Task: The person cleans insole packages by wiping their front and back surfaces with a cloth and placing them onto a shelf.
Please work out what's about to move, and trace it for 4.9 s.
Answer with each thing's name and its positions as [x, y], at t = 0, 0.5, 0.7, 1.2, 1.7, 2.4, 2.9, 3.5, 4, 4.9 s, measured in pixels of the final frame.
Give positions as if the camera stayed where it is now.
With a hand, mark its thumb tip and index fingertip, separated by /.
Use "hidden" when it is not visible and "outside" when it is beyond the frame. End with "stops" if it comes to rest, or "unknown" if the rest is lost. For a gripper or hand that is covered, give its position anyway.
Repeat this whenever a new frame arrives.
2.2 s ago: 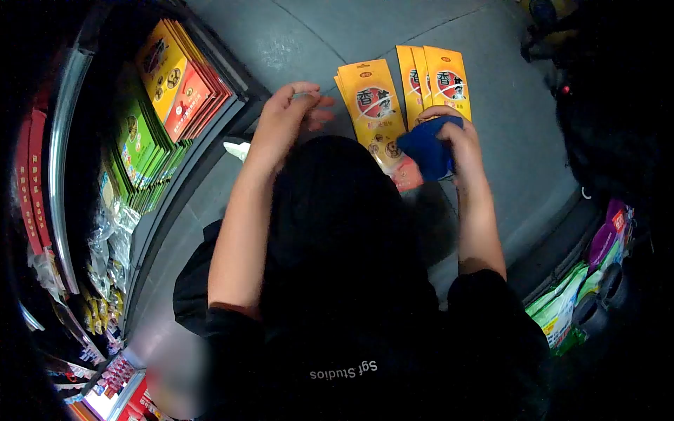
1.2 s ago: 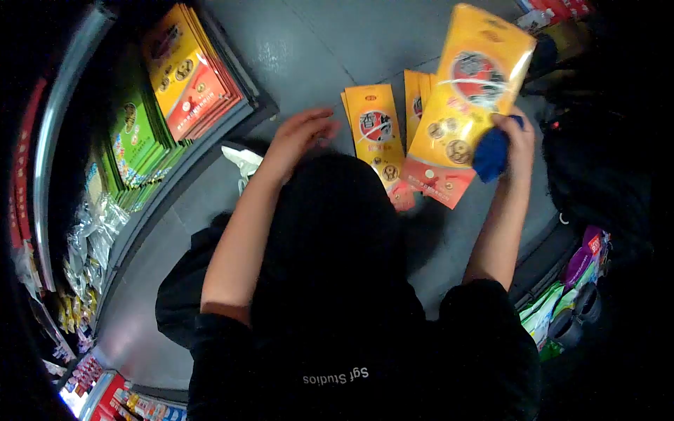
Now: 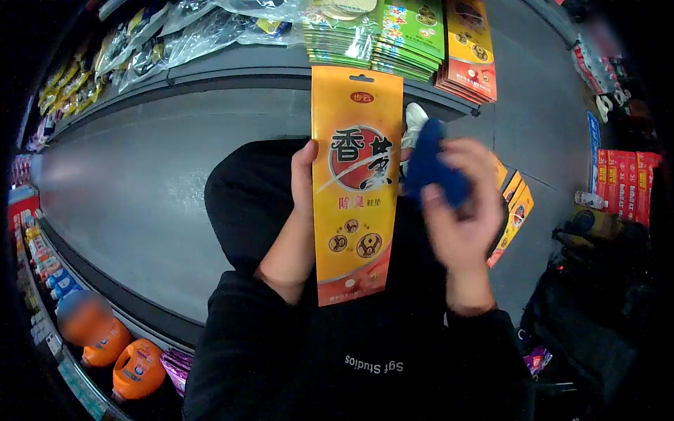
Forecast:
yellow insole package: [356, 196] [369, 207] [369, 212] [374, 214] [387, 221] [388, 219] [382, 214] [383, 218] [384, 217] [392, 228]
blue cloth: [432, 168] [403, 140] [418, 148] [418, 167] [436, 163] [453, 162] [378, 193] [380, 201] [388, 182] [409, 169]
left hand: [297, 136]/[367, 115] [327, 149]/[376, 137] [326, 151]/[378, 142] [336, 151]/[386, 148] [349, 162]/[404, 159] [358, 157]/[411, 158] [344, 158]/[391, 155] [330, 157]/[393, 156] [354, 172]/[396, 170] [386, 199]/[407, 171]
right hand: [431, 189]/[442, 155] [400, 178]/[394, 136] [416, 186]/[410, 144] [418, 187]/[421, 159] [439, 174]/[441, 156] [446, 167]/[457, 143] [391, 212]/[381, 185] [381, 210]/[371, 186] [400, 192]/[394, 172] [419, 185]/[401, 158]

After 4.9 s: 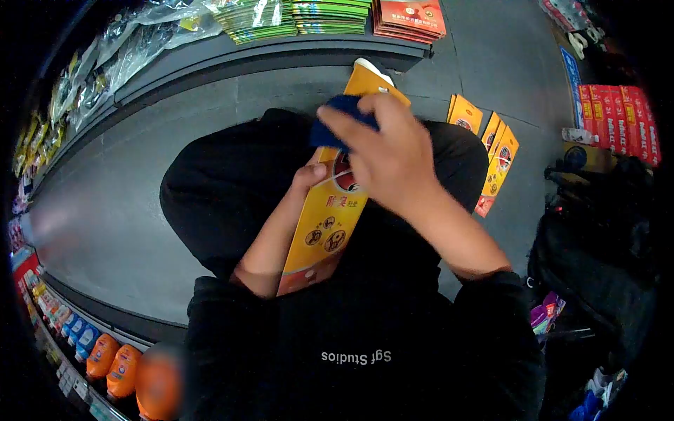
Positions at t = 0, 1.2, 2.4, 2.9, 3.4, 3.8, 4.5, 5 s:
yellow insole package: [341, 193] [356, 215] [350, 221] [349, 218] [329, 208] [315, 197] [329, 215] [333, 204]
blue cloth: [339, 122] [411, 112] [433, 117] [429, 106] [454, 143] [454, 106] [446, 86] [441, 120]
left hand: [321, 162]/[352, 127] [331, 183]/[393, 177] [309, 179]/[392, 183] [303, 178]/[384, 166] [269, 163]/[348, 137] [255, 152]/[330, 117] [286, 178]/[354, 133] [283, 190]/[355, 126]
right hand: [359, 137]/[323, 112] [390, 120]/[389, 115] [413, 114]/[401, 107] [415, 98]/[406, 87] [448, 130]/[440, 116] [469, 106]/[460, 76] [440, 73]/[441, 60] [424, 119]/[446, 91]

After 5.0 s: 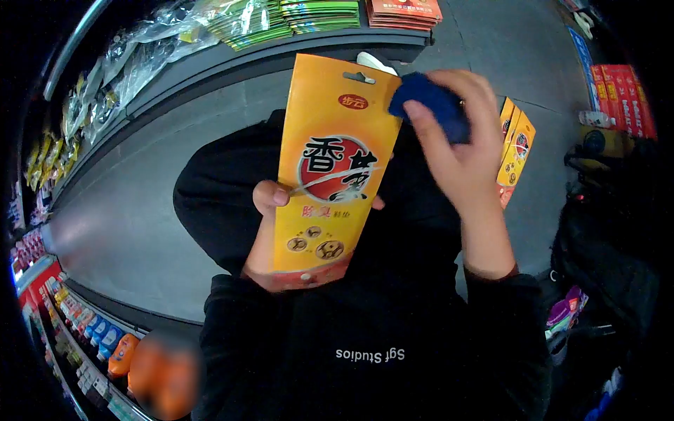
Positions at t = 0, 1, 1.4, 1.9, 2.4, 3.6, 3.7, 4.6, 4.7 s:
yellow insole package: [326, 200] [337, 208] [328, 209] [319, 209] [311, 201] [299, 171] stops
blue cloth: [432, 105] [370, 121] [390, 115] [391, 104] [412, 72] [294, 236] [297, 240] [288, 218] [286, 175]
left hand: [274, 189]/[347, 121] [290, 151]/[339, 126] [251, 152]/[329, 117] [240, 141]/[318, 107] [248, 131]/[319, 105] [241, 117]/[303, 90] [238, 117]/[303, 89] [240, 115]/[305, 90] [235, 119]/[294, 88]
right hand: [414, 106]/[432, 74] [365, 117]/[360, 93] [382, 111]/[381, 90] [390, 113]/[379, 73] [403, 65]/[410, 38] [313, 256]/[282, 250] [314, 256]/[282, 248] [293, 220]/[276, 213] [286, 179]/[269, 166]

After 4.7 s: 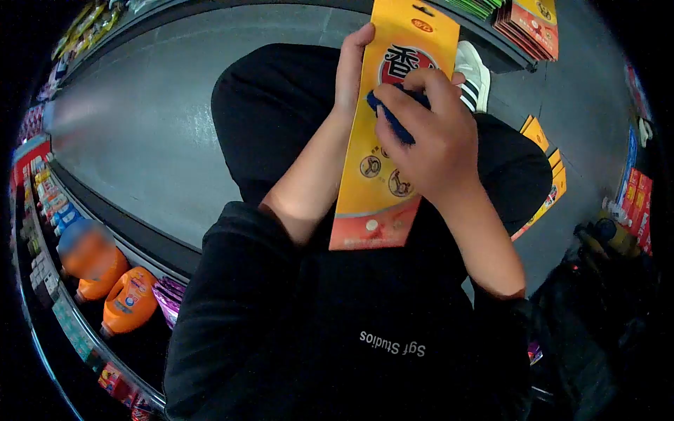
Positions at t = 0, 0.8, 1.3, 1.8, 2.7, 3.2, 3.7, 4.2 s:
yellow insole package: [398, 113] [395, 120] [399, 117] [398, 115] [396, 111] [426, 86] [420, 82] [446, 98]
blue cloth: [394, 111] [477, 98] [397, 160] [418, 143] [453, 195] [542, 114] [488, 98] [529, 76]
left hand: [364, 26]/[424, 35] [345, 25]/[421, 25] [349, 28]/[446, 36] [349, 26]/[441, 37] [334, 23]/[446, 28] [372, 52]/[462, 60] [371, 58]/[414, 56] [409, 76]/[434, 73]
right hand: [387, 115]/[385, 91] [464, 97]/[473, 64] [385, 182]/[369, 166] [407, 154]/[399, 133] [428, 185]/[428, 171] [532, 119]/[546, 80] [481, 112]/[489, 70] [524, 78]/[525, 46]

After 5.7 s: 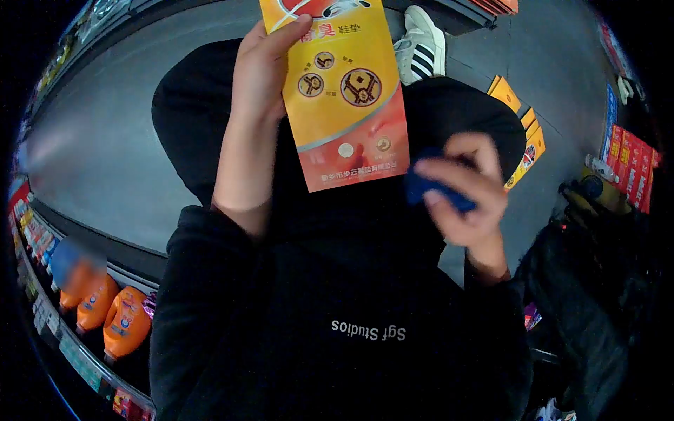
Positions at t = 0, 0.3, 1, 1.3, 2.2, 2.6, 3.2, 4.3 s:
yellow insole package: [330, 25] [356, 43] [345, 36] [343, 35] [246, 52] [251, 63] [256, 64] [273, 52]
blue cloth: [434, 187] [429, 72] [392, 179] [422, 131] [369, 73] [366, 56] [405, 60] [424, 70]
left hand: [298, 20]/[303, 15] [339, 32]/[345, 24] [310, 16]/[335, 18] [321, 24]/[329, 19] [269, 44]/[290, 31] [274, 53]/[307, 32] [286, 51]/[318, 32] [306, 59]/[318, 42]
right hand: [431, 196]/[425, 162] [422, 82]/[423, 41] [389, 184]/[382, 157] [397, 133]/[409, 96] [368, 96]/[363, 56] [360, 73]/[372, 34] [393, 61]/[404, 35] [389, 75]/[419, 25]

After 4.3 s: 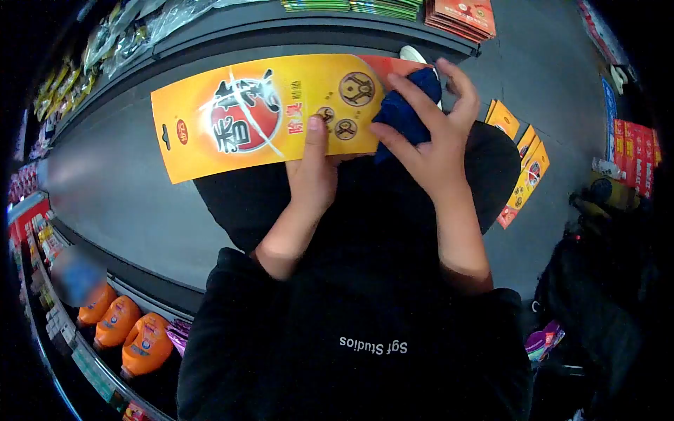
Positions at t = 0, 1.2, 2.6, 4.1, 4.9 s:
yellow insole package: [286, 109] [309, 118] [232, 85] [249, 78] [257, 69]
blue cloth: [406, 114] [415, 76] [417, 133] [331, 181] [305, 207]
left hand: [312, 115]/[322, 98] [332, 135]/[331, 109] [209, 118]/[291, 59] [227, 111]/[298, 56] [241, 119]/[328, 66]
right hand: [380, 122]/[396, 76] [409, 87]/[402, 58] [416, 130]/[422, 87] [330, 187]/[318, 162] [311, 209]/[311, 188]

